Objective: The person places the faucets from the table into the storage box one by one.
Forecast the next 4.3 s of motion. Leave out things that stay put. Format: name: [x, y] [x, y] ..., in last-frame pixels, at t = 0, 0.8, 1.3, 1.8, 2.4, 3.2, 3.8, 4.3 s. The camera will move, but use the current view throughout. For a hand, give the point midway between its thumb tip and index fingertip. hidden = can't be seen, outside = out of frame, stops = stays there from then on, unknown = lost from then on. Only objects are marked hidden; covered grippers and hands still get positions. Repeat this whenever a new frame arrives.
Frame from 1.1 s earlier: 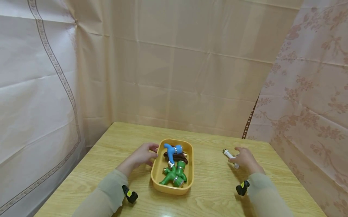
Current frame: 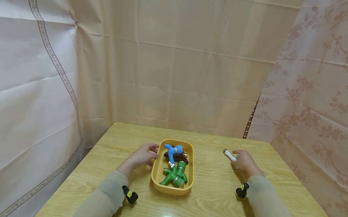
white plastic faucet: [232, 159] [232, 159] [232, 159] [231, 157] [226, 151] [216, 147] [208, 146] [203, 148]
right hand: [232, 157] [232, 159] [232, 158] [230, 156] [225, 150] [216, 147] [209, 147] [204, 149]

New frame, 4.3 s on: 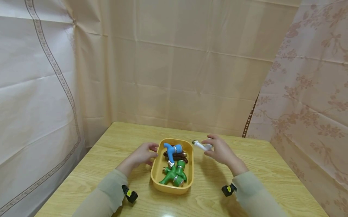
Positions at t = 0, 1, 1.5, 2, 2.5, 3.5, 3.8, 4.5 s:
white plastic faucet: [203, 146] [193, 153] [187, 156] [180, 159] [177, 163] [178, 173] stops
left hand: [159, 150] [159, 150] [159, 150] [159, 150] [159, 150] [159, 150] [159, 151] [159, 142]
right hand: [204, 148] [192, 153] [186, 157] [181, 160] [178, 163] [178, 162] [181, 158] [188, 148]

